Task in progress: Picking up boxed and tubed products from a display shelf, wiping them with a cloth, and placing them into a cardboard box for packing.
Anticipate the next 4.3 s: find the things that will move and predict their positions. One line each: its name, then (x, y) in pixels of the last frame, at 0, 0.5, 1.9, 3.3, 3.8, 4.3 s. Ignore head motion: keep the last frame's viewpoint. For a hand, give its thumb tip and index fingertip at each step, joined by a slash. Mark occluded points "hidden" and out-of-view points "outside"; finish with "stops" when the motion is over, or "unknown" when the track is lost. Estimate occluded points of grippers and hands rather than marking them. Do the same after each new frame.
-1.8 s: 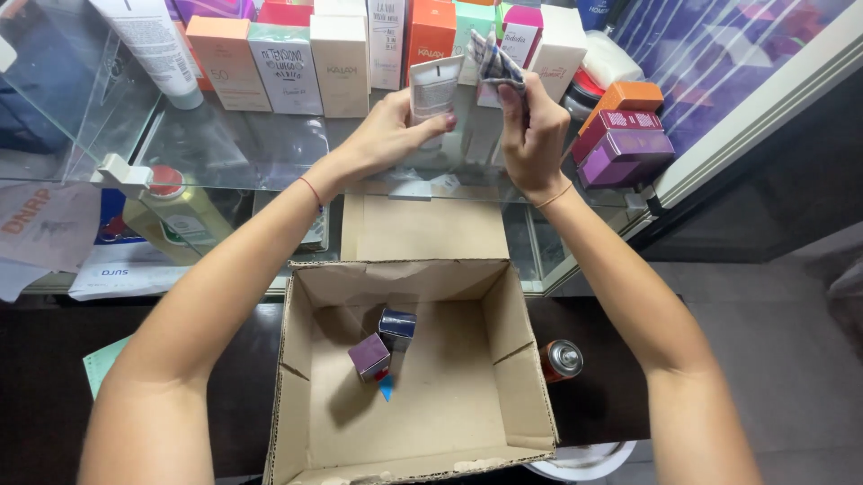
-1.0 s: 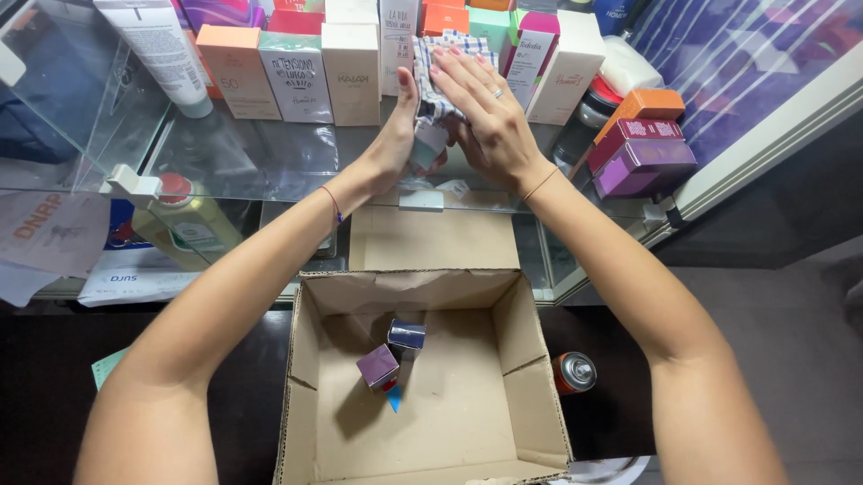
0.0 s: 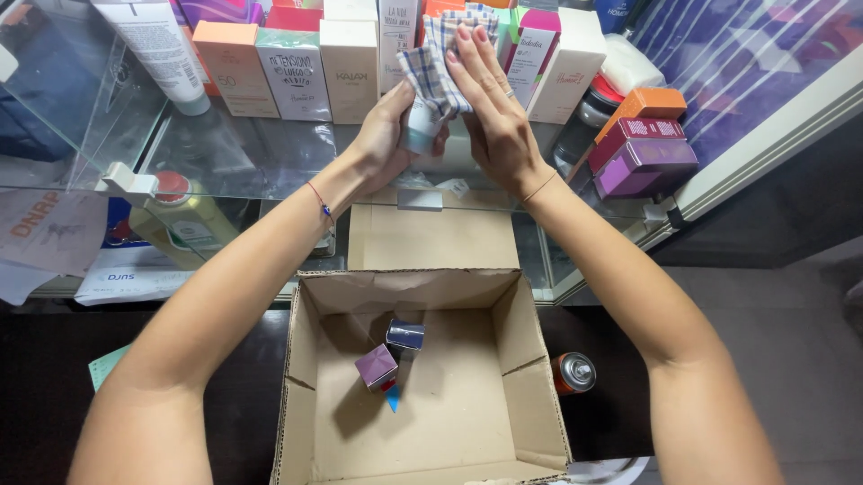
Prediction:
white cosmetic tube: (426, 108) (421, 56) (455, 69) (462, 108) (185, 77) (170, 76)
blue and white checked cloth: (442, 63) (395, 134) (494, 75) (468, 145) (446, 104) (445, 103)
left hand: (416, 79)/(441, 92) (407, 63)/(422, 104) (484, 94)/(450, 37) (435, 131)/(459, 75) (229, 101)/(147, 51) (221, 119)/(110, 66)
right hand: (456, 100)/(450, 61) (417, 164)/(392, 146) (502, 76)/(482, 99) (451, 96)/(456, 122) (454, 88)/(442, 93) (454, 89)/(443, 96)

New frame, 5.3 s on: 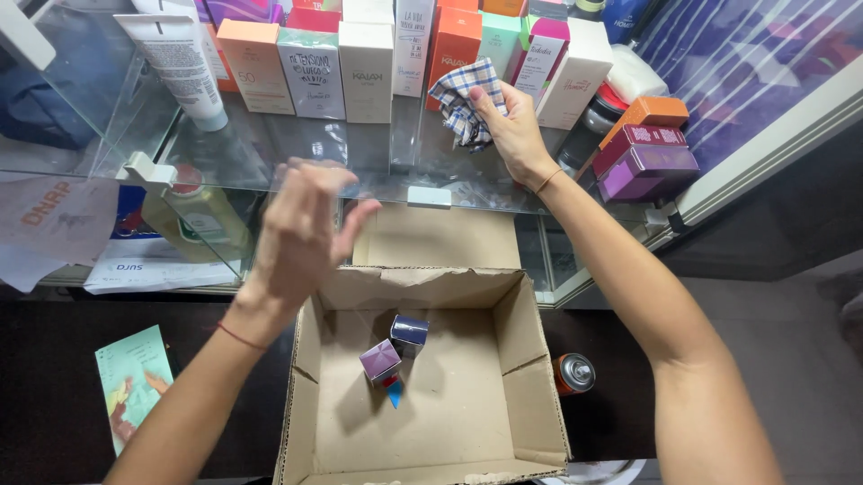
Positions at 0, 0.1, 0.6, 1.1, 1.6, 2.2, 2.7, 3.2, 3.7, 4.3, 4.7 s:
blue and white checked cloth: (467, 102) (469, 100) (470, 97) (474, 95) (517, 65) (523, 70) (506, 76) (456, 108) (444, 137) (467, 102) (439, 137)
navy blue product box: (409, 335) (409, 335) (411, 340) (440, 297) (479, 105) (489, 105) (474, 110) (467, 41) (463, 45) (491, 28) (454, 41)
left hand: (370, 203)/(342, 190) (423, 318)/(415, 287) (380, 349)/(418, 338) (416, 311)/(452, 274) (477, 124)/(472, 48) (502, 135)/(502, 81) (491, 114)/(485, 83) (412, 49)/(471, 39) (439, 33)/(479, 47) (453, 50)/(489, 58) (436, 32)/(480, 44)
right hand: (471, 90)/(461, 87) (465, 96)/(464, 88) (460, 101)/(463, 89) (462, 101)/(466, 88) (511, 79)/(503, 70) (528, 78)/(525, 47) (510, 86)/(504, 51) (460, 131)/(437, 101) (448, 161)/(428, 139) (478, 128)/(472, 80) (446, 162)/(425, 134)

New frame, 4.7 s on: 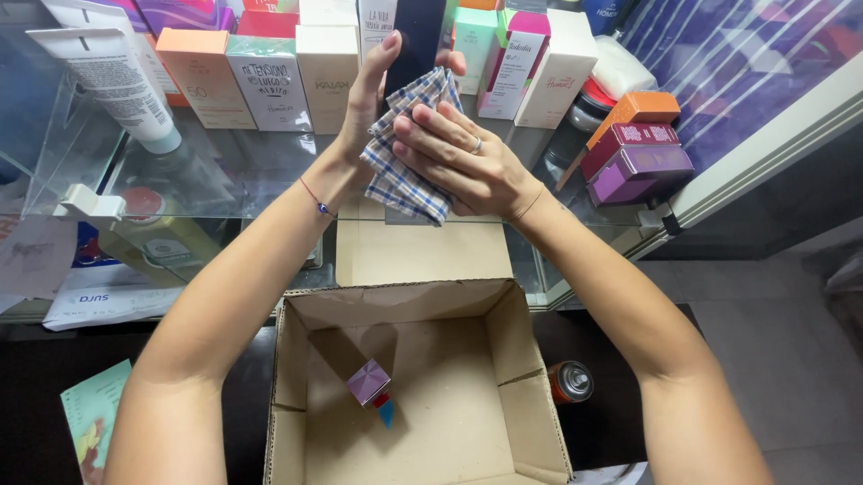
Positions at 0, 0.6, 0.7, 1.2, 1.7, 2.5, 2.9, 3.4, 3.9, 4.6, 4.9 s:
blue and white checked cloth: (411, 151) (473, 81) (481, 77) (484, 90) (477, 104) (427, 186) (423, 196) (422, 193) (419, 189) (429, 174) (451, 139)
navy blue product box: (419, 47) (451, 90) (454, 101) (429, 72) (440, 72) (420, 79) (495, 102) (510, 103) (513, 106) (493, 81) (481, 95)
left hand: (398, 39)/(449, 49) (467, 117)/(478, 66) (479, 127)/(484, 71) (456, 98)/(429, 30) (472, 115)/(422, 28) (440, 81)/(407, 35) (475, 124)/(467, 30) (493, 106)/(495, 41) (476, 109)/(501, 44) (438, 29)/(470, 28) (464, 32)/(460, 14)
right hand: (421, 177)/(396, 149) (474, 109)/(495, 43) (483, 109)/(518, 34) (480, 112)/(476, 128) (469, 108)/(465, 113) (444, 186)/(442, 189) (429, 194)/(454, 200) (433, 192)/(457, 196) (433, 189)/(448, 192) (443, 179)/(451, 181) (456, 142)/(459, 153)

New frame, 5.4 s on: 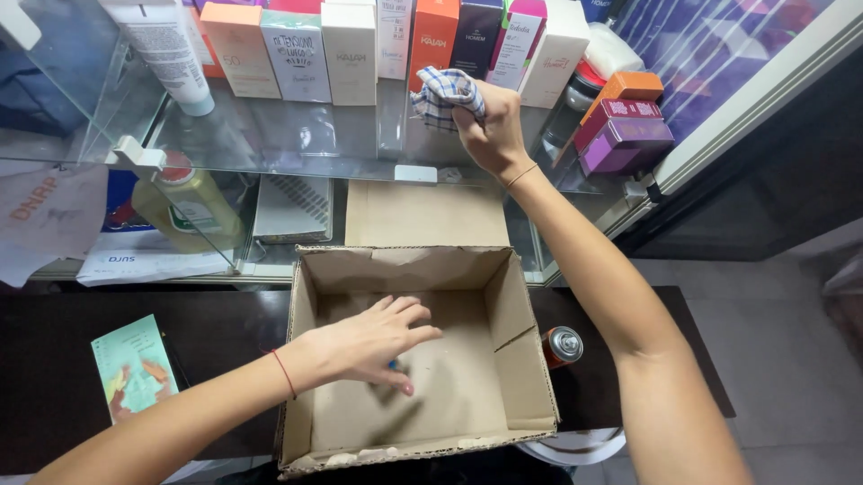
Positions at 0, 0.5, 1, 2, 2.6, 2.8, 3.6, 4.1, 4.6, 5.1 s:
blue and white checked cloth: (446, 98) (446, 99) (446, 99) (502, 47) (472, 79) (489, 67) (433, 92) (436, 120) (442, 82) (420, 105)
dark purple product box: (378, 339) (377, 345) (401, 271) (455, 89) (444, 101) (454, 91) (440, 24) (426, 37) (442, 27) (426, 13)
left hand: (409, 394)/(436, 334) (369, 345)/(381, 341) (383, 288)/(406, 258) (462, 119)/(451, 65) (459, 116)/(458, 72) (461, 103)/(457, 76) (384, 42)/(425, 37) (409, 33)/(431, 29) (426, 55)/(440, 39) (404, 34)/(435, 37)
right hand: (460, 104)/(449, 104) (460, 104)/(451, 109) (461, 106)/(447, 104) (508, 80)/(511, 47) (460, 91)/(460, 53) (494, 73)/(484, 37) (433, 116)/(406, 88) (429, 134)/(410, 128) (441, 112)/(433, 71) (426, 140)/(408, 103)

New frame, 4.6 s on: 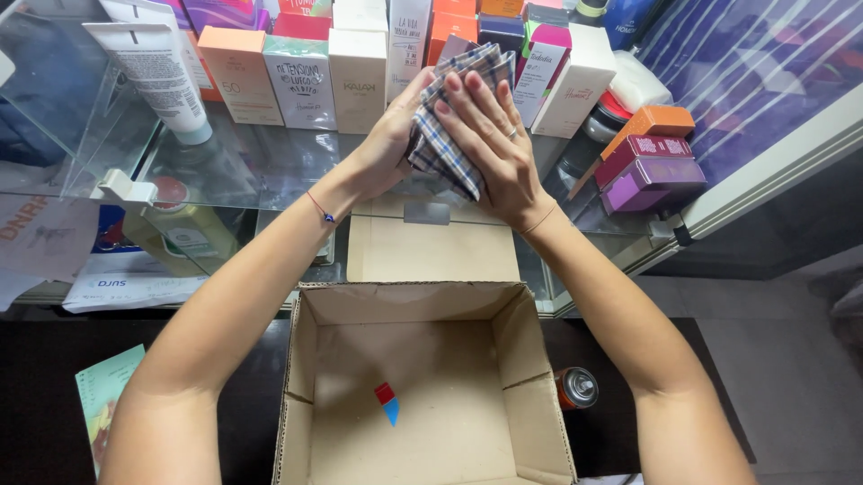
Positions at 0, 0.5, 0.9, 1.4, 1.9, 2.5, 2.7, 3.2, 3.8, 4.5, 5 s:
blue and white checked cloth: (454, 121) (430, 145) (452, 122) (511, 85) (475, 123) (466, 141) (463, 146) (466, 186) (476, 179) (442, 178) (430, 182)
dark purple product box: (454, 57) (438, 46) (467, 38) (467, 109) (434, 73) (454, 65) (439, 64) (466, 92) (514, 80) (491, 91) (491, 91)
left hand: (436, 88)/(451, 68) (415, 74)/(447, 70) (436, 77)/(477, 82) (475, 108)/(484, 86) (447, 115)/(412, 51) (475, 103)/(406, 31) (466, 92)/(383, 35) (487, 109)/(426, 50) (486, 182)/(470, 172) (444, 176)/(430, 176) (419, 221)/(420, 217)
right hand: (451, 150)/(444, 107) (435, 179)/(416, 141) (453, 162)/(445, 109) (492, 120)/(503, 92) (468, 116)/(472, 137) (464, 113)/(451, 107) (459, 115)/(443, 110) (479, 109)/(506, 42) (511, 88)/(511, 32) (487, 128)/(489, 88) (463, 200)/(462, 177)

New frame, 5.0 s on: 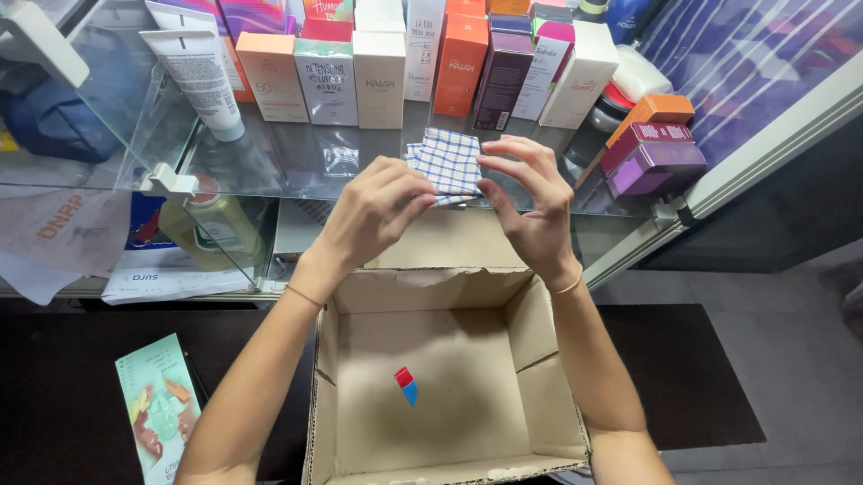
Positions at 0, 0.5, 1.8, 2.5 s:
left hand: (435, 203)/(436, 200) (449, 448)/(472, 431) (400, 280)/(394, 269) (373, 156)/(351, 100)
right hand: (478, 180)/(476, 158) (465, 171)/(462, 160) (455, 209)/(448, 174) (550, 182)/(559, 139)

